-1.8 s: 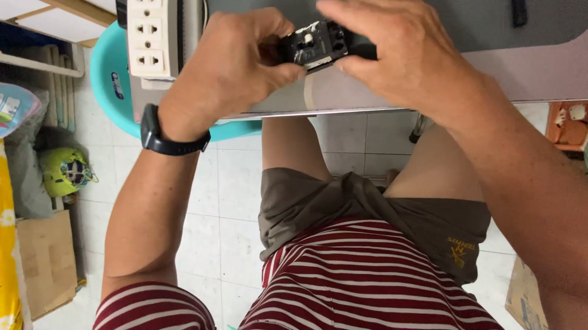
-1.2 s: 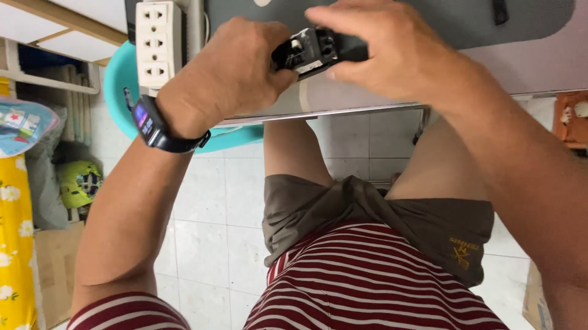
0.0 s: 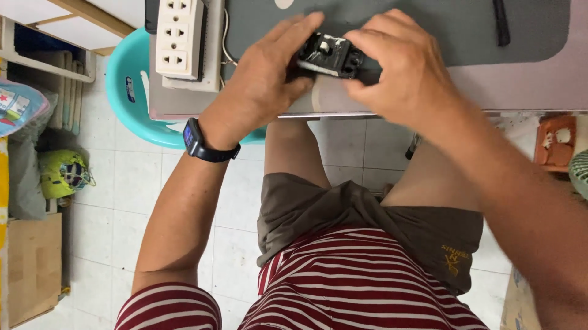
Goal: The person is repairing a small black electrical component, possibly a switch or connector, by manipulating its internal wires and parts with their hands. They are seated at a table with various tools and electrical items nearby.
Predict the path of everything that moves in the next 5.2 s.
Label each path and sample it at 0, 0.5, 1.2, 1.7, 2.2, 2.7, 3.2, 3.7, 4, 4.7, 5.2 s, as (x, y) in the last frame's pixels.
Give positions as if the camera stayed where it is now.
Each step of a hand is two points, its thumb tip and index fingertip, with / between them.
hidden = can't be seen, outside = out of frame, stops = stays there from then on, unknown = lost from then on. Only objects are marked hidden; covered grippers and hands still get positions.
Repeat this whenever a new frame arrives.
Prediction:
black circuit breaker cover with white label: (329, 54) (356, 47) (342, 61) (339, 59) (351, 35) (425, 14) (430, 21) outside (362, 22) (356, 55) (353, 58)
black circuit breaker base with brass contacts: hidden (376, 32) (351, 64) (338, 81) (344, 70) (345, 67) (341, 57) (345, 50) (357, 71) (356, 81) (355, 83)
left hand: (300, 81)/(318, 16) (357, 80)/(331, 9) (332, 84)/(334, 26) (333, 89)/(331, 18) (337, 88)/(324, 8) (328, 88)/(322, 30) (375, 80)/(316, 31) (329, 70)/outside (336, 93)/(312, 24) (340, 79)/(340, 32) (339, 81)/(341, 37)
right hand: (352, 70)/(349, 37) (397, 63)/(382, 47) (365, 82)/(365, 45) (356, 72)/(348, 40) (370, 53)/(367, 9) (428, 28)/(441, 8) (434, 41)/(446, 0) (406, 21)/outside (384, 40)/outside (376, 74)/outside (376, 70)/(366, 31)

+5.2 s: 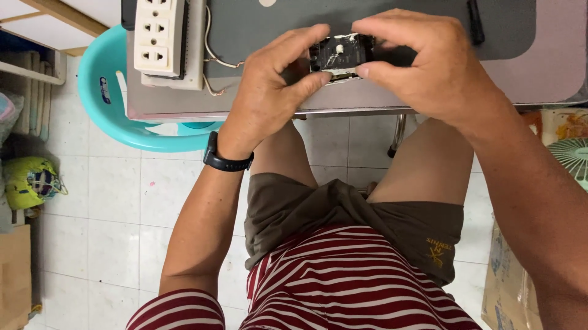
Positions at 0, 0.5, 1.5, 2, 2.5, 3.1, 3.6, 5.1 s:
black circuit breaker cover with white label: (340, 53) (345, 61) (342, 57) (337, 59) (329, 57) (344, 59) (326, 63) (375, 43)
black circuit breaker base with brass contacts: (343, 78) (347, 79) (345, 76) (338, 77) (331, 77) (376, 60) (354, 67) (382, 65)
left hand: (326, 77)/(328, 32) (329, 82)/(334, 42) (325, 81)/(327, 51) (323, 79)/(317, 65) (312, 80)/(291, 67) (352, 85)/(348, 32) (349, 83)/(360, 32) outside/(403, 12)
right hand: (362, 65)/(352, 27) (384, 78)/(366, 35) (366, 68)/(348, 34) (365, 66)/(337, 42) (352, 73)/(353, 54) (334, 82)/(359, 19) (315, 81)/(361, 0) (388, 47)/(365, 58)

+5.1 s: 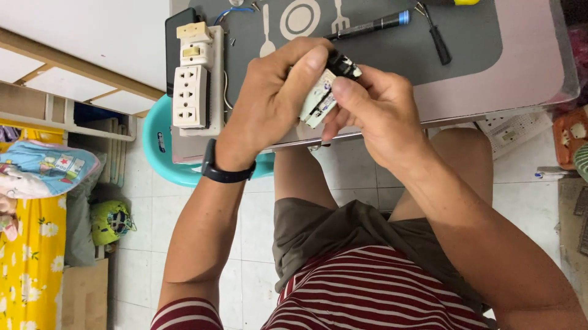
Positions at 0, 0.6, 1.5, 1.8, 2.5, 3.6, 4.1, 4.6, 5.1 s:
black circuit breaker cover with white label: (321, 86) (334, 86) (330, 80) (318, 106) (313, 105) (288, 95) (256, 69) (300, 87) (311, 86)
black circuit breaker base with brass contacts: (330, 101) (343, 99) (337, 95) (320, 124) (319, 123) (293, 108) (266, 73) (307, 94) (316, 98)
left hand: (319, 58)/(335, 62) (315, 51)/(341, 46) (324, 111)/(312, 62) (314, 131)/(305, 84) (294, 125)/(301, 114) (299, 108)/(283, 87) (252, 79)/(241, 74) (305, 101)/(288, 95) (305, 105)/(314, 57)
right hand: (334, 86)/(325, 95) (338, 74)/(336, 91) (345, 105)/(339, 59) (344, 107)/(358, 96) (338, 111)/(330, 82) (293, 79)/(289, 65) (360, 76)/(349, 68) (432, 27)/(440, 41) (431, 12)/(436, 2)

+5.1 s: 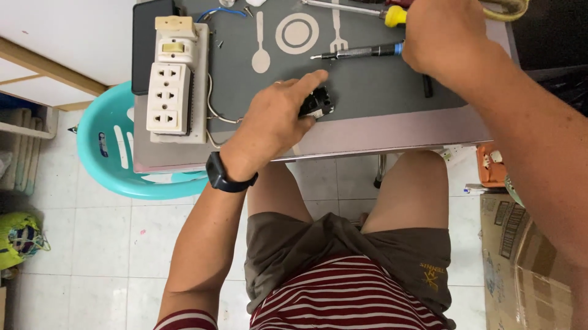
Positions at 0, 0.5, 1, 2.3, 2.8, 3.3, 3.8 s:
black circuit breaker cover with white label: (314, 101) (293, 83) (277, 92) (269, 96) (269, 98) (270, 97) (261, 95)
black circuit breaker base with brass contacts: (319, 113) (308, 85) (289, 91) (279, 96) (279, 99) (280, 98) (272, 94)
left hand: (306, 119)/(322, 73) (303, 86)/(283, 53) (268, 90)/(273, 64) (267, 86)/(280, 81) (263, 88)/(278, 84) (264, 89)/(277, 80) (255, 87)/(275, 86)
right hand: (419, 46)/(422, 38) (425, 30)/(417, 30) (408, 38)/(419, 37) (331, 58)/(327, 55) (429, 49)/(437, 58) (422, 24)/(420, 27) (286, 102)/(281, 89)

